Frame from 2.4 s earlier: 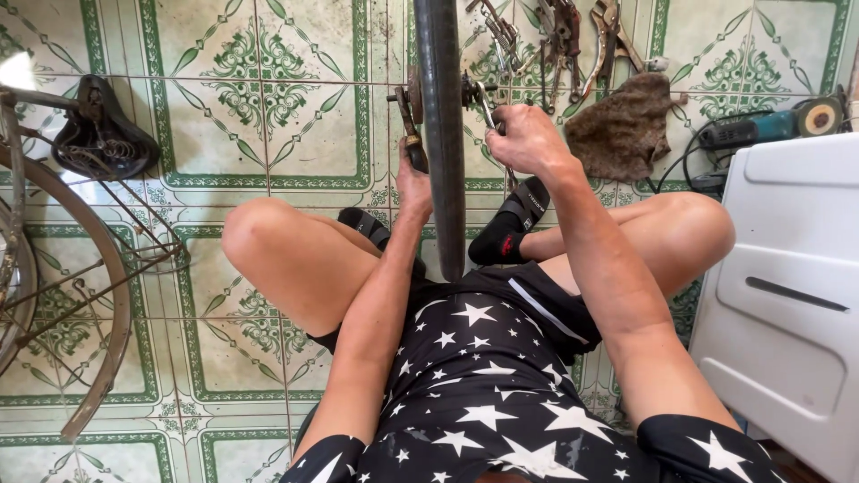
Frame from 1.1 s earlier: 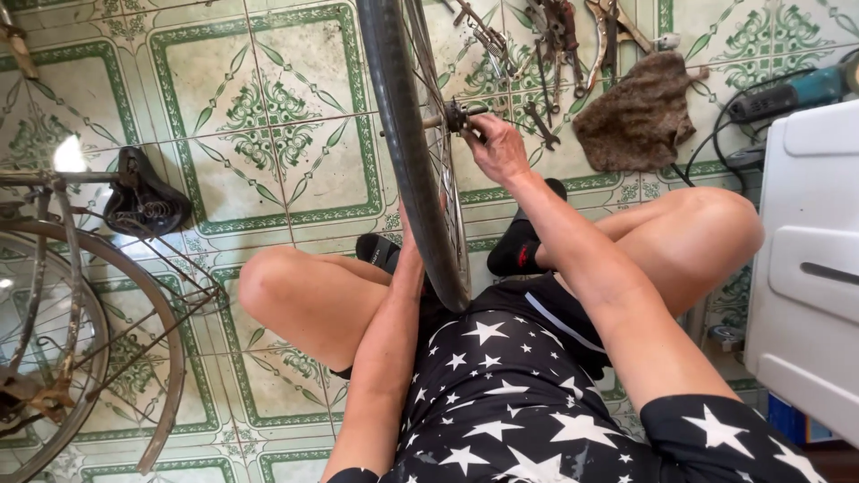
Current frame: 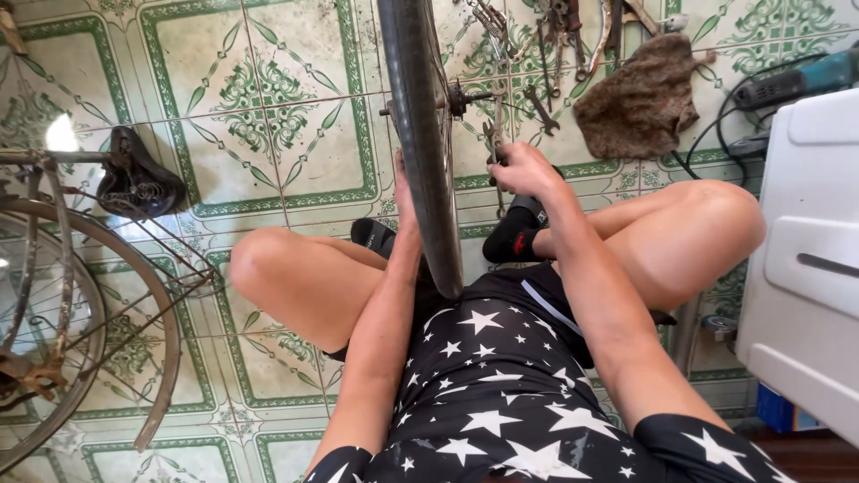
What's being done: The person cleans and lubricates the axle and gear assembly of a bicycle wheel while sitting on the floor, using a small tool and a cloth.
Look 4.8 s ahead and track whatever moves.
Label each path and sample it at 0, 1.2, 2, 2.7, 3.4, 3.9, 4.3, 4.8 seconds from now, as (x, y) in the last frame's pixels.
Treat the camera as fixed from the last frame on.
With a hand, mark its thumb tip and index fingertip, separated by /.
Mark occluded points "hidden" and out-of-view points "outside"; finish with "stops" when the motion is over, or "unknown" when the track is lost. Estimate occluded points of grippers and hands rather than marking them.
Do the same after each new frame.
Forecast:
bicycle wheel: (423, 121) (446, 120) (414, 124) (398, 124) (424, 131) (441, 134) (451, 132) (434, 125)
silver combination wrench: (495, 168) (473, 140) (472, 118) (466, 60) (497, 169) (495, 148) (489, 155) (476, 148)
left hand: (408, 161)/(415, 151) (453, 170)/(404, 152) (431, 177)/(424, 174) (420, 180)/(416, 176) (437, 182)/(389, 156) (443, 173)/(395, 158) (442, 177)/(398, 152) (446, 178)/(399, 151)
right hand: (492, 165)/(497, 163) (469, 149)/(481, 144) (466, 124)/(467, 112) (475, 74)/(463, 59) (486, 165)/(490, 149) (484, 145)/(488, 140) (475, 141)/(480, 140) (469, 147)/(476, 141)

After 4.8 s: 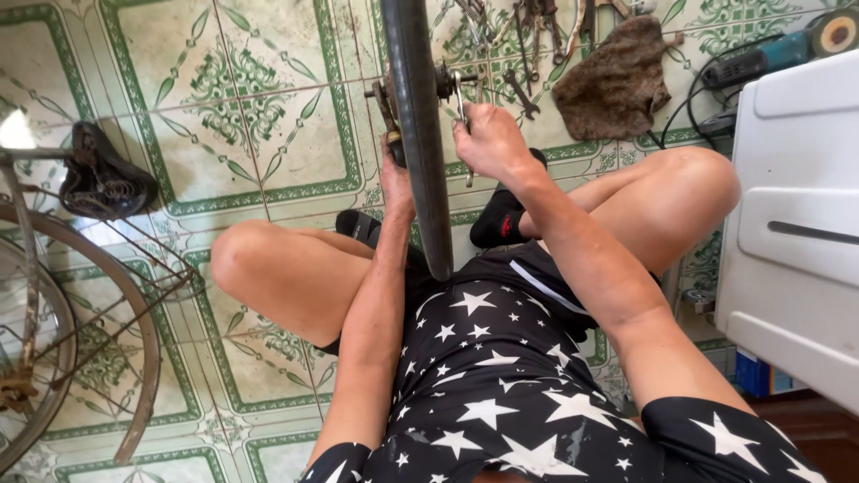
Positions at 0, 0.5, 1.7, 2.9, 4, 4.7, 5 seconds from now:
bicycle wheel: (419, 107) (412, 106) (388, 112) (422, 120) (379, 118) (373, 114) (386, 113)
silver combination wrench: (464, 127) (453, 118) (485, 140) (469, 136) (448, 103) (453, 43) (475, 158)
black-handled locking pliers: (389, 126) (385, 124) hidden (389, 136) (391, 148) stops
left hand: (432, 161)/(383, 135) (423, 166)/(378, 137) (408, 168)/(398, 165) (435, 168)/(380, 144) (408, 175)/(393, 158) (415, 173)/(394, 153) (417, 172)/(399, 159)
right hand: (458, 126)/(463, 121) (447, 119)/(449, 108) (487, 145)/(489, 144) (463, 135)/(475, 140) (447, 99)/(443, 90) (457, 66)/(451, 52) (472, 154)/(477, 154)

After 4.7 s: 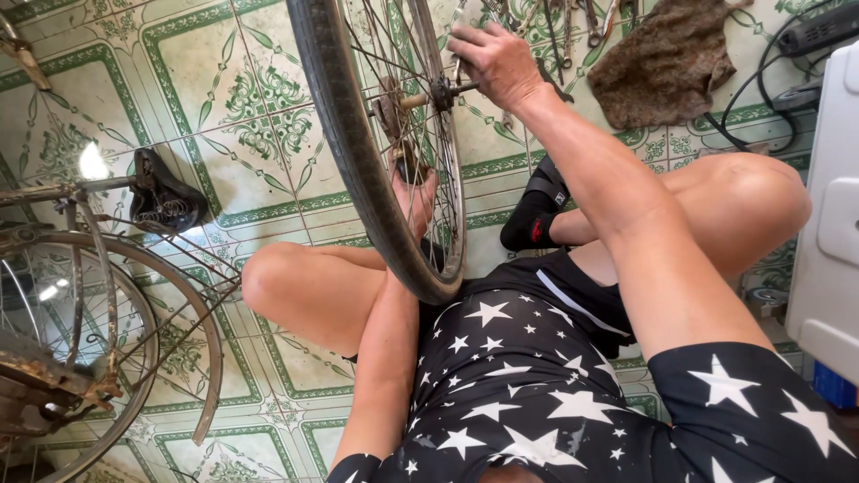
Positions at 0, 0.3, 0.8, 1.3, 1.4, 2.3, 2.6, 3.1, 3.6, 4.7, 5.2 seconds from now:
bicycle wheel: (383, 121) (396, 118) (401, 132) (412, 134) (416, 131) (405, 128) (400, 122) (392, 112) (398, 114) (436, 123) (430, 126)
silver combination wrench: (459, 40) (493, 155) (486, 145) (479, 136) (480, 135) (467, 141) (459, 103) (457, 51) (463, 43) (488, 135) (467, 145)
black-handled locking pliers: (404, 148) (408, 149) (398, 140) (389, 131) (388, 130) hidden hidden (407, 143) (412, 143) (405, 144) (400, 147)
left hand: (428, 176)/(405, 158) (431, 175)/(412, 162) (434, 170)/(423, 167) (406, 158)/(413, 147) (423, 160)/(408, 145) (438, 171)/(431, 175) (432, 173)/(427, 169) (424, 172)/(418, 167) (422, 172)/(416, 165) (450, 172)/(395, 150) (449, 173)/(392, 149)
right hand: (465, 64)/(457, 50) (489, 151)/(495, 150) (477, 146)/(480, 123) (474, 137)/(477, 120) (473, 136)/(476, 119) (459, 140)/(466, 120) (453, 112)/(451, 98) (458, 64)/(446, 53) (473, 55)/(458, 43) (479, 135)/(484, 126) (457, 139)/(471, 143)

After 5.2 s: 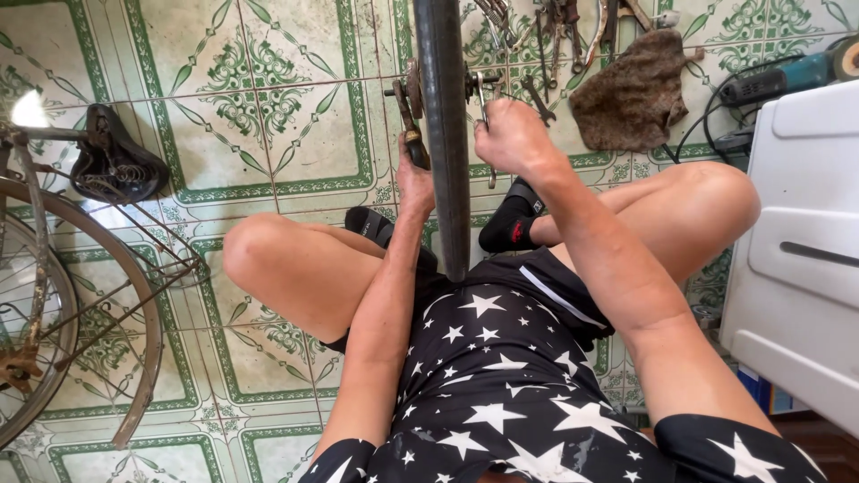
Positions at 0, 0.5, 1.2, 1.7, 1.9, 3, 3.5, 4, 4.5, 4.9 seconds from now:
bicycle wheel: (442, 110) (430, 109) (429, 108) (403, 107) (402, 104) (467, 102) (449, 107) (433, 105) (407, 96) (396, 96)
silver combination wrench: (486, 127) (481, 116) (473, 95) (465, 37) (495, 92) (518, 121) (494, 129) (485, 118) (480, 84) (485, 30)
left hand: (455, 158)/(399, 129) (439, 159)/(399, 133) (427, 150)/(405, 129) (419, 164)/(414, 161) (426, 166)/(413, 151) (451, 162)/(409, 129) (459, 157)/(405, 131) (445, 157)/(398, 131) (431, 159)/(422, 158) (431, 152)/(410, 140)
right hand: (478, 120)/(489, 126) (476, 122)/(479, 108) (480, 96)/(477, 93) (477, 61)/(468, 45) (492, 92)/(490, 79) (506, 115)/(510, 116) (489, 125)/(498, 127) (481, 127)/(486, 105) (479, 87)/(479, 77) (486, 52)/(477, 35)

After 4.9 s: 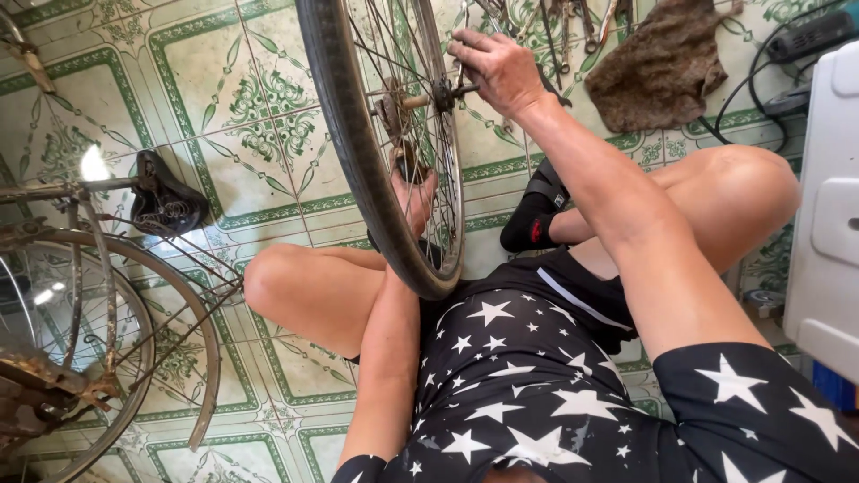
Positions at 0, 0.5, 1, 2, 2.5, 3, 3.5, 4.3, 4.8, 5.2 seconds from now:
bicycle wheel: (385, 121) (397, 121) (425, 123) (438, 122) (422, 129) (414, 135) (406, 134) (437, 126) (428, 119) (412, 122)
silver combination wrench: (462, 44) (502, 143) (503, 139) (475, 128) (474, 145) (467, 123) (464, 115) (538, 138) (493, 133) (479, 120)
left hand: (427, 170)/(405, 160) (434, 173)/(404, 155) (438, 161)/(410, 146) (452, 167)/(403, 147) (423, 166)/(414, 150) (441, 175)/(432, 181) (438, 176)/(425, 166) (453, 171)/(400, 147) (440, 166)/(402, 142) (421, 172)/(421, 159)
right hand: (466, 66)/(454, 50) (495, 142)/(498, 137) (489, 134)/(493, 126) (476, 128)/(485, 133) (466, 142)/(468, 126) (457, 128)/(457, 111) (454, 119)/(455, 110) (523, 132)/(535, 133) (487, 139)/(492, 135) (473, 124)/(474, 120)

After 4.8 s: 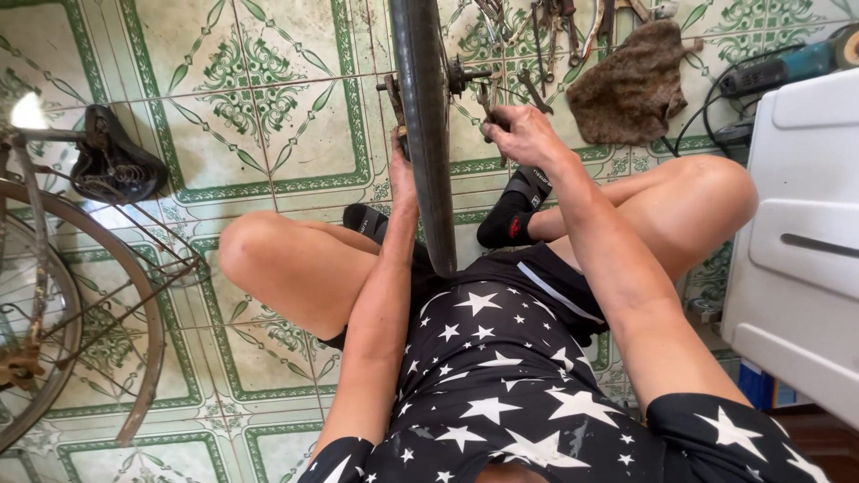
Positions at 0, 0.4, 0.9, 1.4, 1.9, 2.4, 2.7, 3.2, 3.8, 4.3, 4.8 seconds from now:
bicycle wheel: (423, 107) (408, 108) (403, 110) (407, 113) (438, 120) (441, 122) (442, 124) (409, 114) (390, 100) (394, 99) (425, 110)
silver combination wrench: (493, 123) (478, 110) (472, 51) (495, 90) (513, 150) (500, 129) (482, 132) (473, 123) (468, 59) (470, 65) (509, 159)
left hand: (431, 155)/(394, 128) (412, 158)/(412, 147) (423, 166)/(407, 145) (429, 168)/(402, 140) (447, 162)/(394, 134) (449, 162)/(394, 138) (445, 163)/(394, 139) (431, 172)/(415, 162) (422, 162)/(406, 151) (419, 166)/(406, 155) (428, 155)/(394, 130)
right hand: (487, 127)/(490, 125) (473, 112)/(473, 110) (483, 58)/(474, 47) (496, 82)/(493, 76) (502, 134)/(506, 122) (489, 120)/(496, 125) (479, 129)/(490, 130) (467, 126)/(470, 110) (469, 67)/(464, 50) (475, 71)/(469, 63) (500, 149)/(501, 143)

